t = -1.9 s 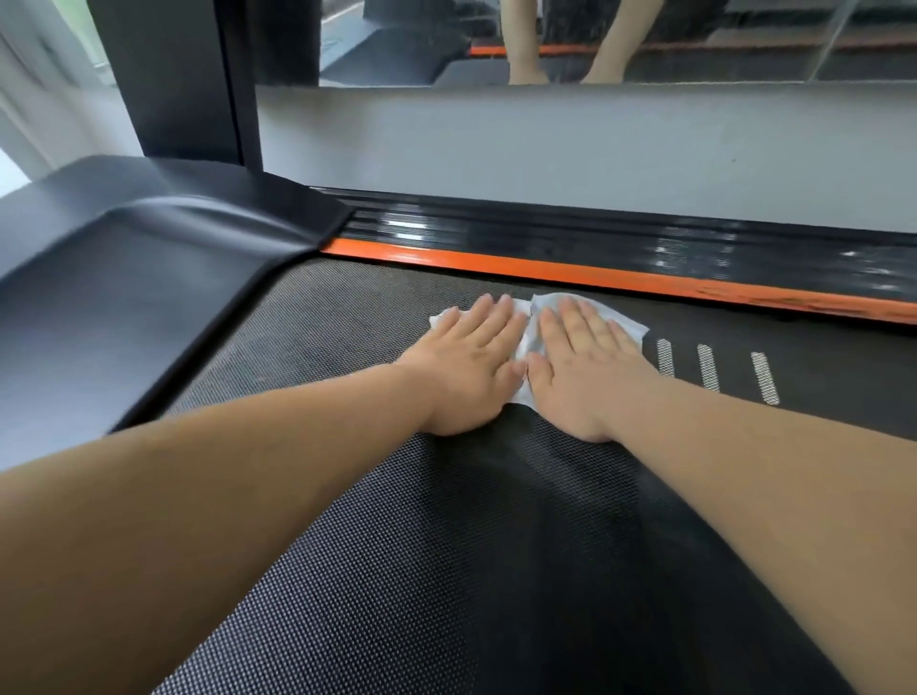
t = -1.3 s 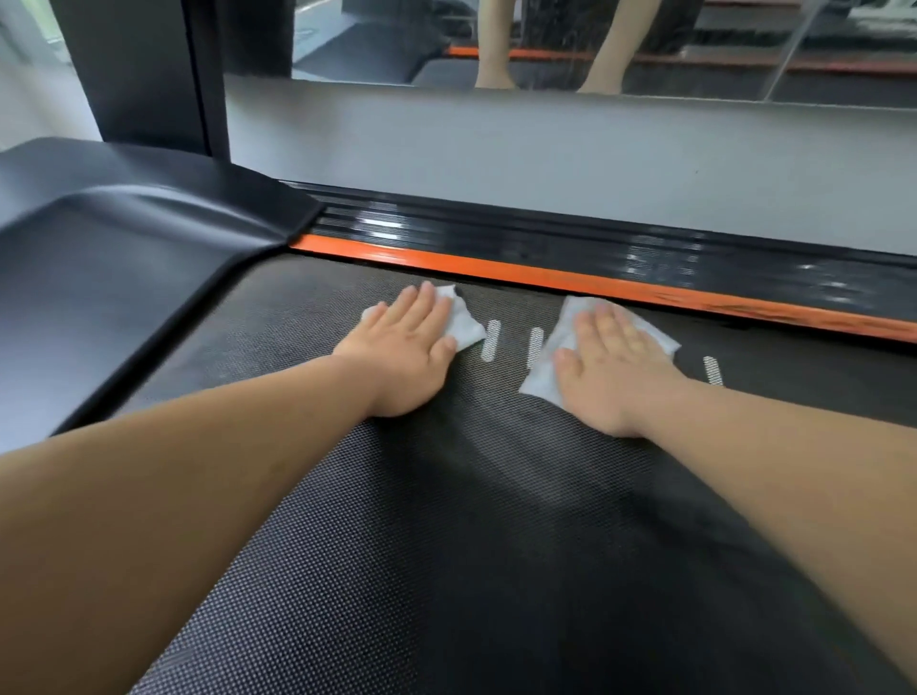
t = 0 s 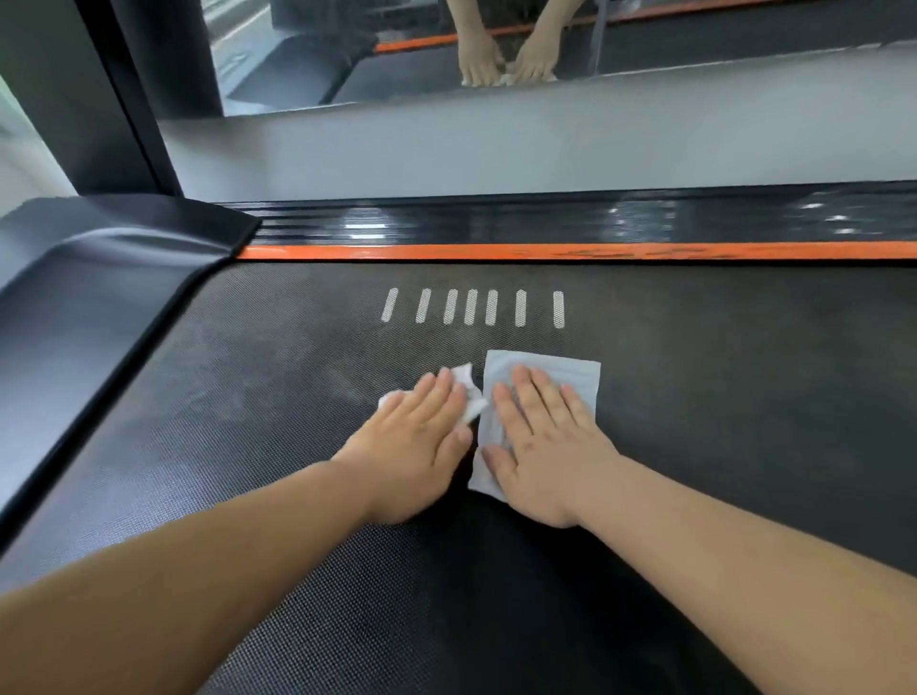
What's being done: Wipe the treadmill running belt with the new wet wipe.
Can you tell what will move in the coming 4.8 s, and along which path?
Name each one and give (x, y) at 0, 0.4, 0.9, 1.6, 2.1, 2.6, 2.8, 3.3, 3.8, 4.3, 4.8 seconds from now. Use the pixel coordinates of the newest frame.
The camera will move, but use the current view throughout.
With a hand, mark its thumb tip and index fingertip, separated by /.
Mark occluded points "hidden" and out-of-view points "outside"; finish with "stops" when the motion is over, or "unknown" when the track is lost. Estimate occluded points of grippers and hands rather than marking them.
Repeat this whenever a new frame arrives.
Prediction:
white wet wipe: (437, 400) (429, 329) (416, 322) (437, 325) (412, 316) (451, 333) (511, 360) (483, 348) (533, 445) (672, 628) outside
white wet wipe: (534, 416) (521, 356) (515, 343) (528, 335) (632, 320) (637, 337) (655, 336) (653, 358) (631, 415) outside (842, 666)
left hand: (462, 425)/(460, 376) (453, 338)/(449, 318) (434, 355)/(449, 343) (475, 345)/(477, 318) (472, 337)/(465, 308) (496, 362)/(492, 329) (528, 394)/(542, 351) (512, 381)/(513, 337) (595, 481)/(581, 432) outside/(692, 597) outside
right hand: (490, 435)/(503, 374) (483, 361)/(503, 317) (478, 344)/(500, 301) (478, 344)/(497, 301) (593, 316)/(623, 286) (601, 341)/(614, 300) (607, 337)/(638, 303) (625, 361)/(640, 319) (595, 444)/(593, 384) outside/(771, 618) outside/(759, 582)

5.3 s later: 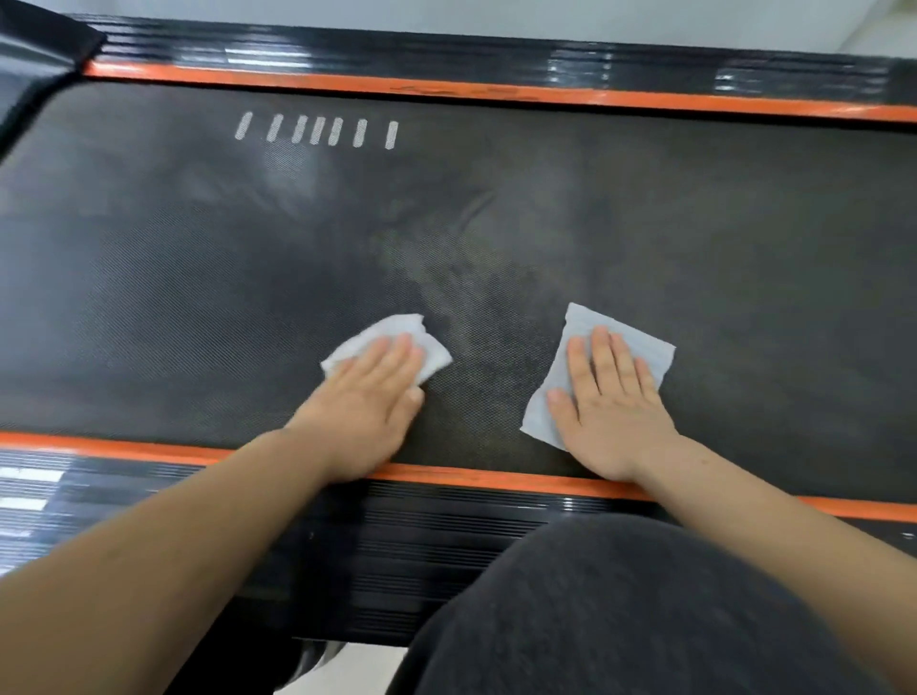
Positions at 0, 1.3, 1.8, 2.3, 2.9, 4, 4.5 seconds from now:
white wet wipe: (388, 353) (381, 216) (430, 274) (464, 329) (448, 283) (404, 170) (380, 147)
white wet wipe: (598, 378) (512, 216) (513, 313) (600, 337) (580, 275) (482, 178) (466, 166)
left hand: (412, 391)/(414, 343) (408, 240)/(412, 213) (458, 320)/(474, 296) (471, 354)/(505, 317) (431, 277)/(435, 271) (420, 183)/(428, 153) (375, 145)/(389, 127)
right hand: (553, 387)/(578, 338) (476, 220)/(494, 185) (482, 327)/(494, 283) (559, 339)/(586, 295) (534, 274)/(558, 236) (444, 185)/(458, 150) (431, 169)/(441, 138)

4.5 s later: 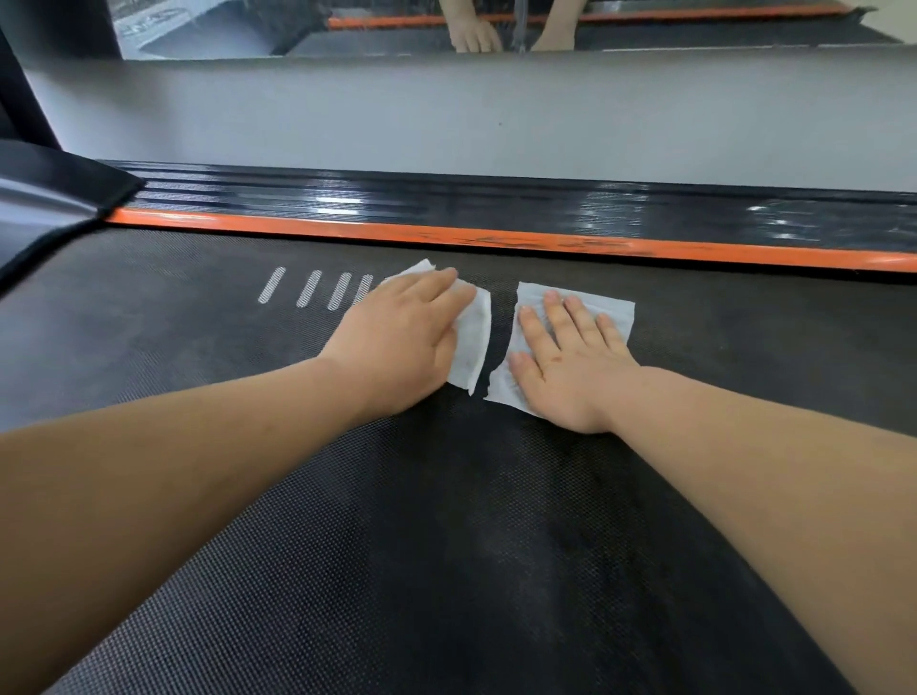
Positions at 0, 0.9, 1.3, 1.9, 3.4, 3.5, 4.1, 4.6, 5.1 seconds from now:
white wet wipe: (446, 322) (413, 306) (500, 318) (514, 295) (706, 611) (645, 572) outside (844, 598) (867, 537)
white wet wipe: (563, 345) (551, 330) (652, 323) (688, 327) outside outside outside outside outside
left hand: (439, 322)/(458, 295) (432, 312)/(422, 269) (502, 316)/(495, 272) (550, 309)/(519, 264) (730, 671)/(702, 525) (690, 629)/(631, 491) outside outside/(842, 513) outside/(863, 477)
right hand: (515, 351)/(525, 305) (513, 330)/(528, 287) (612, 318)/(652, 285) (646, 318)/(691, 289) outside/(807, 636) outside/(883, 652) outside (912, 558)/outside outside/(899, 444)

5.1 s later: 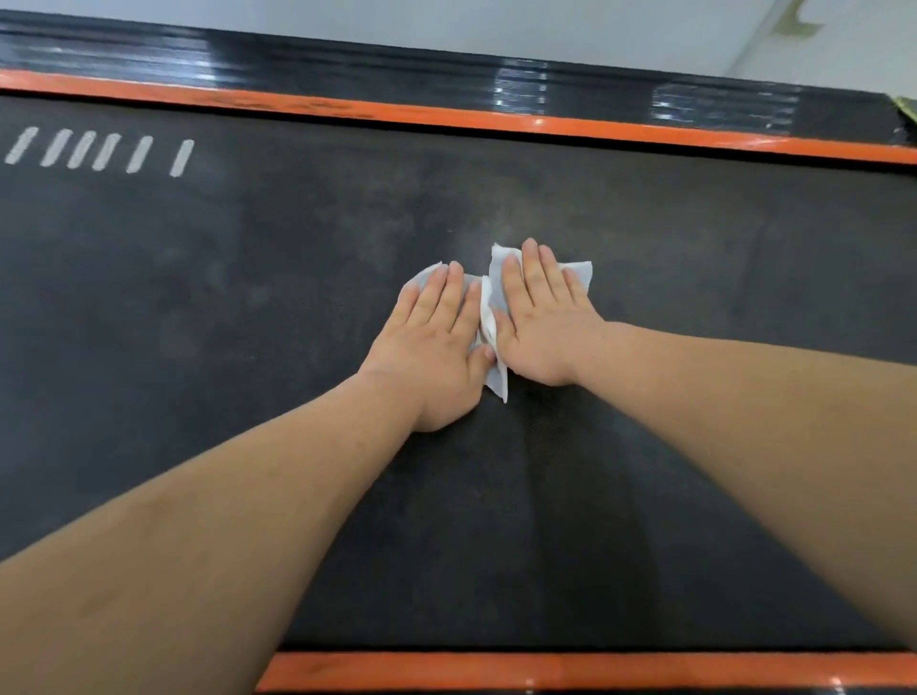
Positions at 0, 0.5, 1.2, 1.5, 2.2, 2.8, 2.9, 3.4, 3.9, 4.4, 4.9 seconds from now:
white wet wipe: (457, 322) (530, 535) (454, 422) (459, 429) (449, 433) (433, 298) (489, 302) (504, 259) (526, 199) (553, 204) (570, 253)
white wet wipe: (536, 298) (638, 534) (585, 425) (601, 432) (605, 501) (596, 316) (579, 308) (605, 230) (687, 210) (687, 212) (718, 317)
left hand: (488, 346)/(469, 284) (566, 586)/(554, 470) (489, 439)/(448, 365) (499, 451)/(466, 377) (496, 451)/(474, 375) (495, 312)/(471, 257) (533, 321)/(526, 264) (535, 265)/(530, 217) (570, 202)/(545, 166) (600, 228)/(582, 185) (609, 271)/(586, 220)
right hand: (498, 312)/(513, 264) (611, 592)/(587, 471) (574, 398)/(565, 371) (563, 468)/(566, 474) (583, 520)/(586, 503) (553, 310)/(568, 266) (543, 303)/(548, 255) (569, 220)/(579, 185) (658, 196)/(667, 169) (658, 199)/(666, 171) (719, 322)/(667, 281)

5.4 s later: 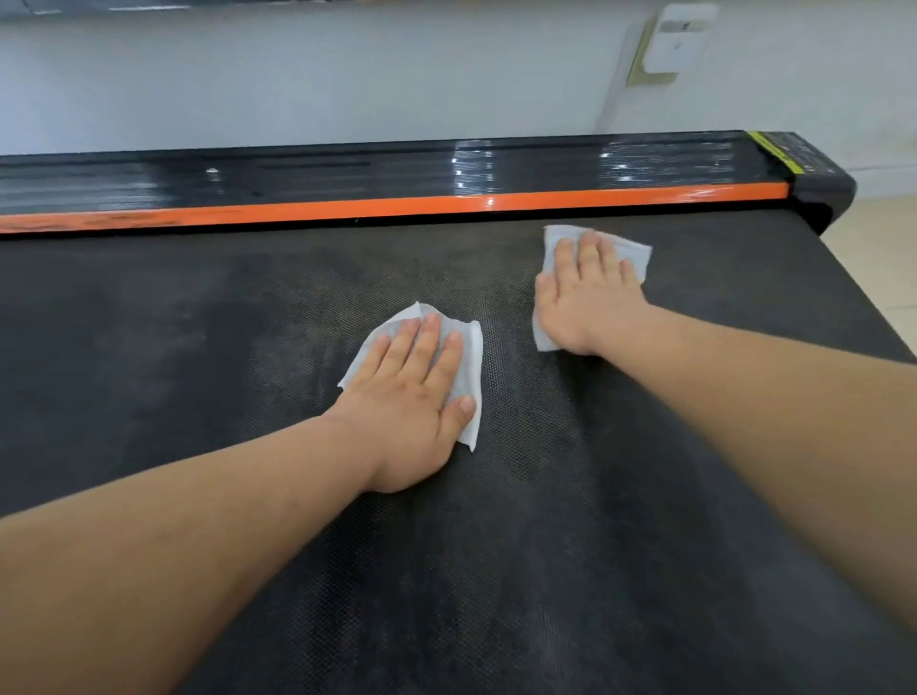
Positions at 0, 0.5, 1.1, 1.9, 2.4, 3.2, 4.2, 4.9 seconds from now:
white wet wipe: (417, 373) (480, 475) (487, 412) outside outside (651, 684) (772, 569) (687, 523)
white wet wipe: (587, 282) (633, 452) (604, 331) outside outside (819, 669) outside outside
left hand: (463, 392)/(450, 328) (533, 512)/(516, 417) (543, 436)/(527, 366) outside/(481, 642) outside/(508, 612) outside/(692, 595) (840, 600)/(822, 505) (751, 545)/(713, 461)
right hand: (534, 287)/(552, 254) (599, 459)/(590, 399) (557, 335)/(573, 288) outside/(578, 666) outside/(555, 631) (722, 675)/(741, 576) outside/(910, 576) outside

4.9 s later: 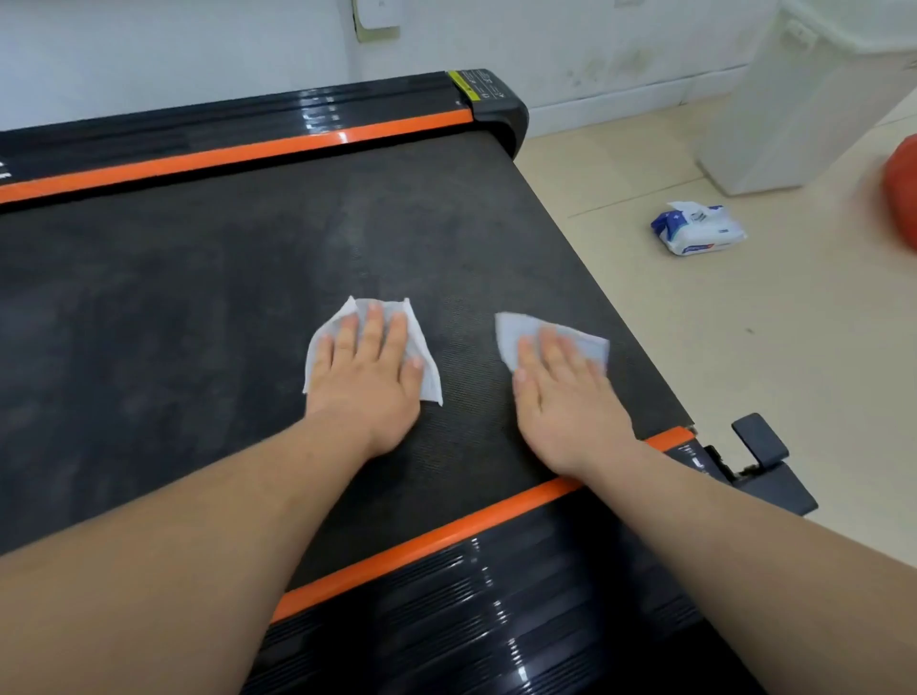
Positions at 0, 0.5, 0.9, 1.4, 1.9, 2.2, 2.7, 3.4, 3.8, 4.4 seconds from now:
white wet wipe: (371, 354) (311, 346) (295, 263) (254, 199) (326, 205) (301, 194) (339, 216) (465, 380) (465, 377) (443, 325)
white wet wipe: (552, 361) (472, 308) (389, 219) (356, 192) (436, 163) (417, 161) (438, 172) (544, 326) (533, 302) (519, 289)
left hand: (407, 354)/(390, 310) (357, 345)/(331, 300) (327, 257)/(317, 223) (281, 199)/(262, 174) (344, 203)/(337, 171) (323, 193)/(309, 165) (357, 220)/(346, 187) (514, 385)/(472, 341) (515, 377)/(475, 331) (453, 328)/(436, 322)
right hand: (529, 368)/(535, 332) (427, 320)/(433, 282) (365, 228)/(364, 200) (326, 209)/(327, 181) (383, 176)/(405, 151) (387, 172)/(399, 149) (418, 191)/(421, 164) (513, 369)/(505, 323) (500, 340)/(499, 296) (530, 305)/(516, 307)

